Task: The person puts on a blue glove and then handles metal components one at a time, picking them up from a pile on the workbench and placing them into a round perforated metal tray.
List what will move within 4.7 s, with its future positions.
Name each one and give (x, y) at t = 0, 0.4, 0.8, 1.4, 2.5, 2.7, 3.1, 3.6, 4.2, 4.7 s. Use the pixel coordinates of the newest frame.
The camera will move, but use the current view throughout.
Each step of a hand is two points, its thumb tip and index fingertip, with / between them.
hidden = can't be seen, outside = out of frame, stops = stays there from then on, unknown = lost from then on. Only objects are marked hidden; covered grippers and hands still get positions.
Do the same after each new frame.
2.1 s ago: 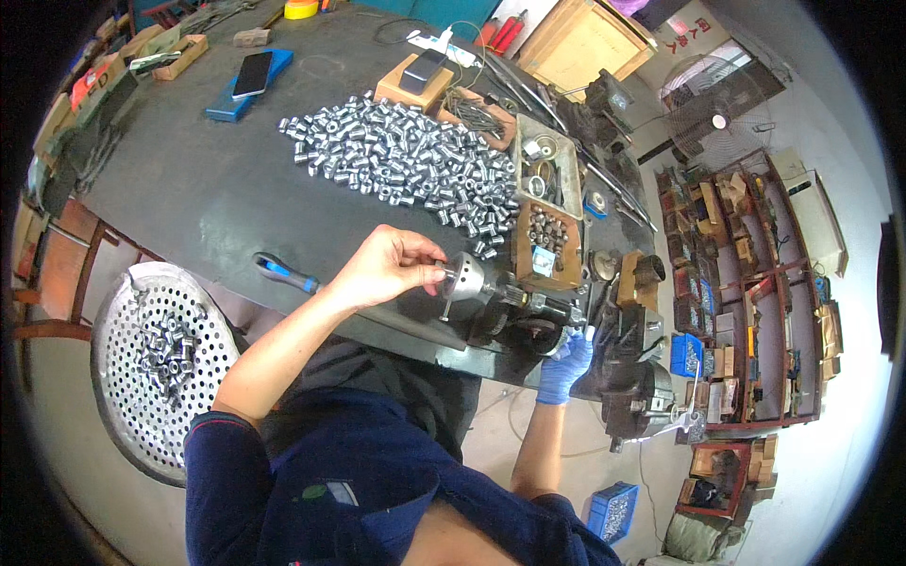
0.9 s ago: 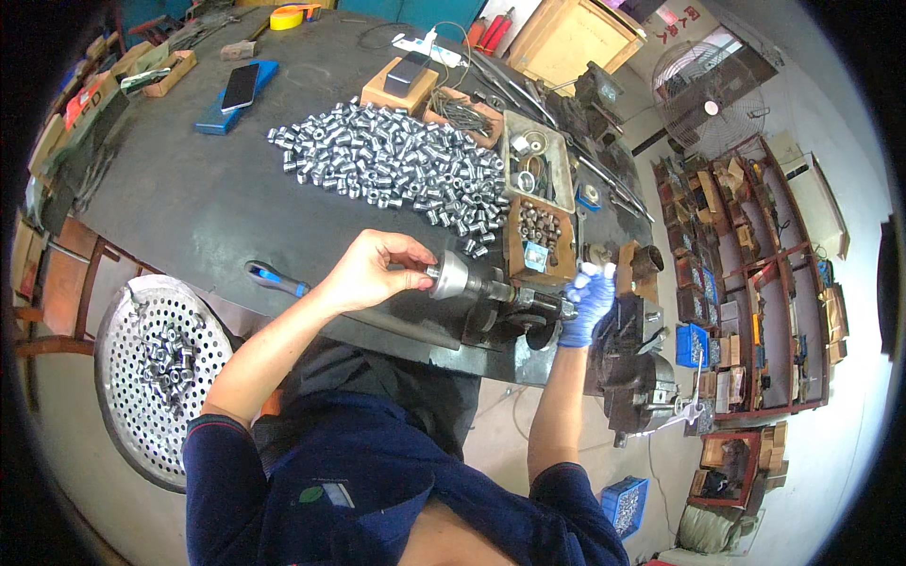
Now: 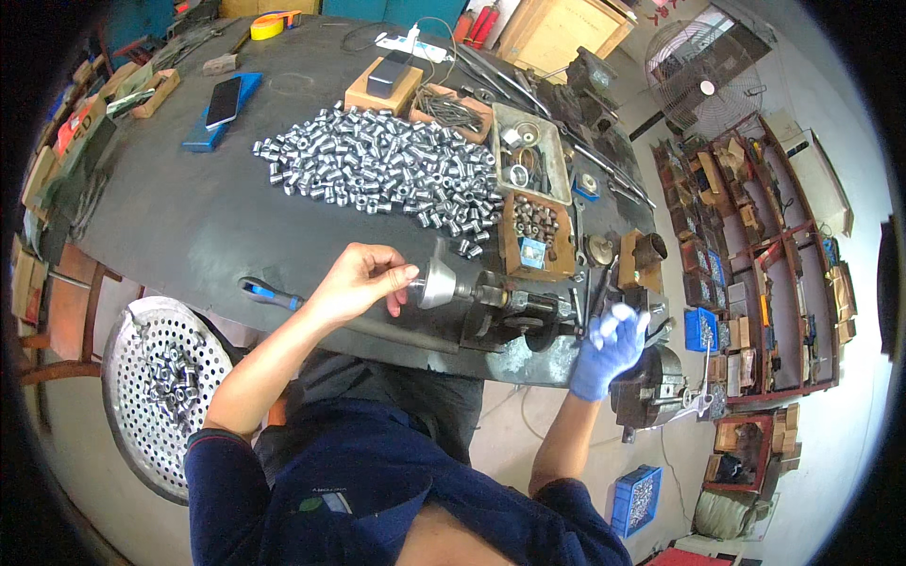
small steel fitting: hidden hidden hidden (380, 207) (417, 277) stops
metal hand crank: (595, 328) (566, 300) (592, 334) (567, 312) (570, 320) (571, 322) (567, 335) (592, 302) (573, 305) (591, 338)
left hand: (415, 271)/(410, 283) (401, 272)/(403, 273) (197, 346)/(198, 350) (373, 223)/(368, 204) (404, 274)/(412, 263) (418, 275)/(422, 273) (419, 286)/(423, 270) (416, 282)/(420, 272) (419, 283)/(423, 273) (410, 278)/(413, 271)
right hand: (646, 321)/(618, 312) (586, 290)/(567, 291) (645, 331)/(618, 320) (584, 307)/(569, 298) (587, 315)/(571, 308) (589, 317)/(573, 311) (598, 330)/(573, 330) (645, 276)/(617, 279) (583, 292)/(565, 292) (646, 328)/(617, 323)

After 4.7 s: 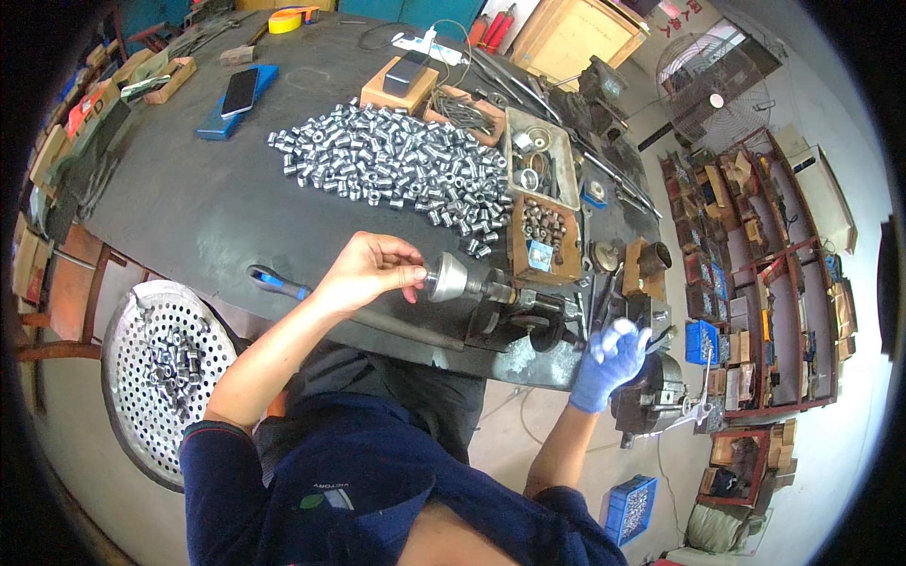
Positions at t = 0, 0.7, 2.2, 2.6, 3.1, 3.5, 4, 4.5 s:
metal hand crank: (595, 341) (598, 318) (573, 328) (584, 348) (587, 344) (584, 343) (579, 294) (571, 347)
left hand: (422, 272)/(423, 266) (215, 311)/(218, 307) (424, 272)/(430, 263) (424, 281)/(433, 269) (425, 271)/(425, 280) (426, 278)/(431, 278) (423, 288)/(432, 265) (426, 282)/(431, 266)
right hand: (649, 334)/(621, 326) (646, 309)/(623, 301) (597, 323)/(575, 322) (631, 341)/(600, 338) (637, 337)/(607, 333) (636, 338)/(607, 335) (616, 271)/(594, 270) (613, 340)/(585, 339)

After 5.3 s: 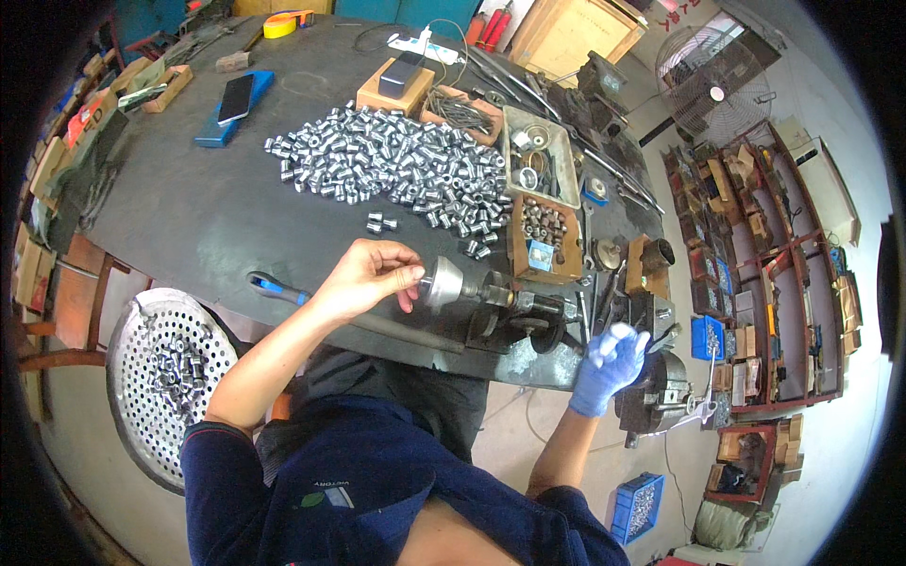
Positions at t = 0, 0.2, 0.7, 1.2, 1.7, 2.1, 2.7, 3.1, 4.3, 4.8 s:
small steel fitting: (374, 228) (374, 228) (374, 228) (374, 228) (378, 244) (430, 278) (425, 276) (428, 278) (403, 276) hidden
metal hand crank: (595, 344) (568, 344) (601, 317) (571, 323) (572, 328) (572, 329) (598, 330) (573, 301) (572, 301) (578, 353)
left hand: (422, 271)/(424, 273) (421, 271)/(424, 271) (215, 327)/(218, 326) (329, 258)/(326, 241) (380, 249)/(375, 243) (425, 280)/(432, 268) (422, 290)/(429, 269) (421, 287)/(429, 268) (396, 269)/(399, 267) (179, 351)/(172, 342)
right hand: (648, 338)/(618, 330) (607, 335)/(583, 329) (647, 308)/(627, 301) (591, 316)/(572, 316) (595, 322)/(574, 321) (598, 325)/(576, 324) (655, 316)/(623, 314) (597, 288)/(577, 285) (590, 282)/(576, 283) (627, 348)/(600, 344)

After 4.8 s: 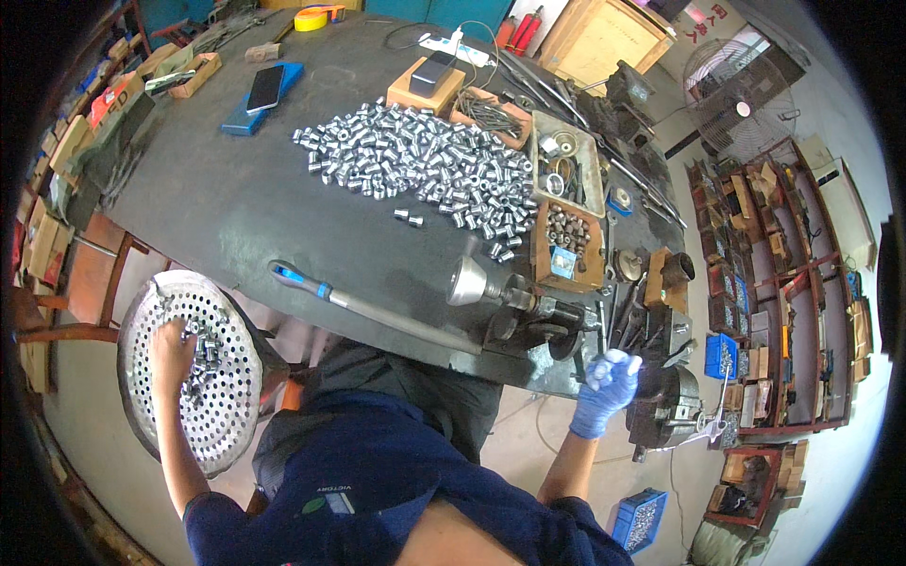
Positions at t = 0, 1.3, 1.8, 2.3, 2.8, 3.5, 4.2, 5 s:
small steel fitting: (401, 214) (451, 274) (451, 274) (453, 278) (449, 277) (403, 272) hidden hidden
small steel fitting: (416, 221) (416, 221) (416, 221) (416, 221) (416, 221) (416, 221) (416, 221) (440, 274)
metal hand crank: (595, 362) (589, 338) (617, 332) (597, 319) (611, 304) (596, 301) (592, 328) (591, 338)
left hand: (194, 333)/(188, 324) (444, 284)/(452, 271) (442, 282)/(446, 269) (445, 287)/(451, 271) (445, 275)/(445, 273) (395, 265)/(397, 262) (248, 275)/(244, 262) (431, 280)/(438, 266)
right hand: (642, 360)/(617, 355) (615, 336)/(592, 335) (673, 316)/(644, 314) (607, 311)/(591, 302) (655, 286)/(631, 283) (627, 278)/(607, 281) (609, 325)/(593, 325) (613, 330)/(593, 329)

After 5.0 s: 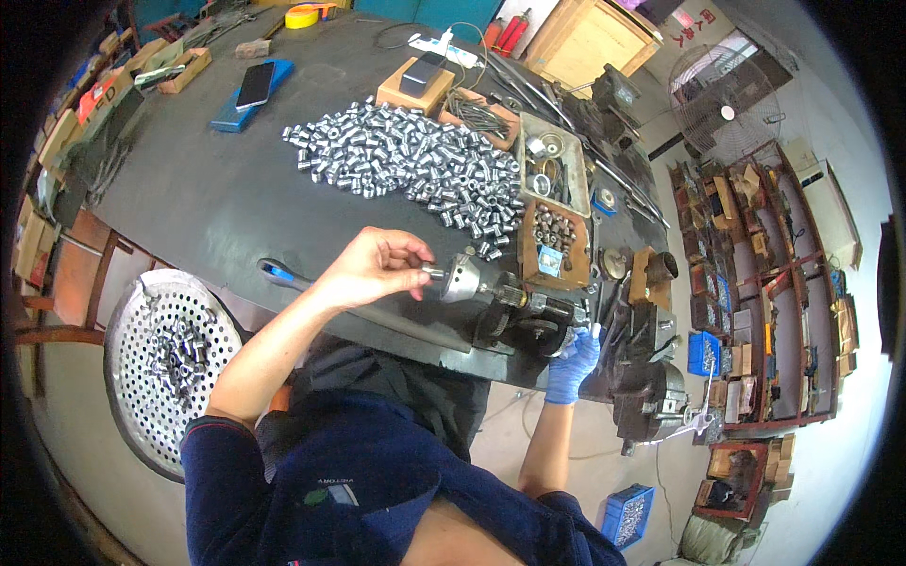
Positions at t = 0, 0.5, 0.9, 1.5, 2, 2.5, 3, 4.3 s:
small steel fitting: (433, 272) (442, 274) (442, 273) (444, 275) (441, 278) (300, 270) hidden hidden
metal hand crank: (578, 335) (577, 353) (594, 302) (583, 301) (578, 353) (602, 309) (579, 328) (579, 338)
left hand: (424, 278)/(430, 264) (434, 285)/(446, 266) (434, 287)/(446, 265) (440, 276)/(443, 270) (439, 266)/(442, 265) (294, 261)/(295, 261) (228, 282)/(222, 275) (428, 280)/(436, 267)
right hand: (599, 327)/(580, 326) (618, 347)/(590, 346) (644, 281)/(621, 278) (609, 275)/(588, 279) (619, 344)/(594, 338) (649, 295)/(627, 289) (595, 319)/(580, 319) (602, 330)/(583, 330)

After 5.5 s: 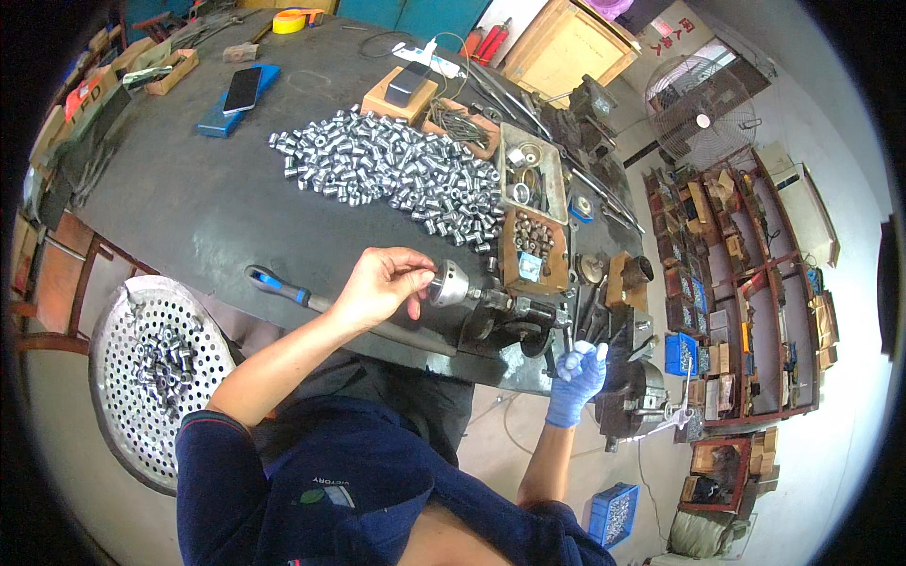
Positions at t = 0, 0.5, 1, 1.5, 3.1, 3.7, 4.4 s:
small steel fitting: (491, 265) (491, 265) (491, 265) (491, 265) (491, 265) (464, 265) (417, 265)
metal hand crank: (566, 355) (586, 342) (560, 311) (561, 317) (551, 347) stops
left hand: (429, 276)/(435, 273) (430, 282)/(435, 273) (427, 287)/(433, 270) (430, 280)/(430, 278) (174, 313)/(166, 308) (490, 272)/(491, 259) (411, 273)/(419, 259)
right hand: (605, 349)/(579, 346) (630, 328)/(604, 326) (577, 295)/(559, 297) (576, 302)/(557, 304) (579, 340)/(563, 342) (576, 336)/(556, 334) (578, 336)/(558, 334)

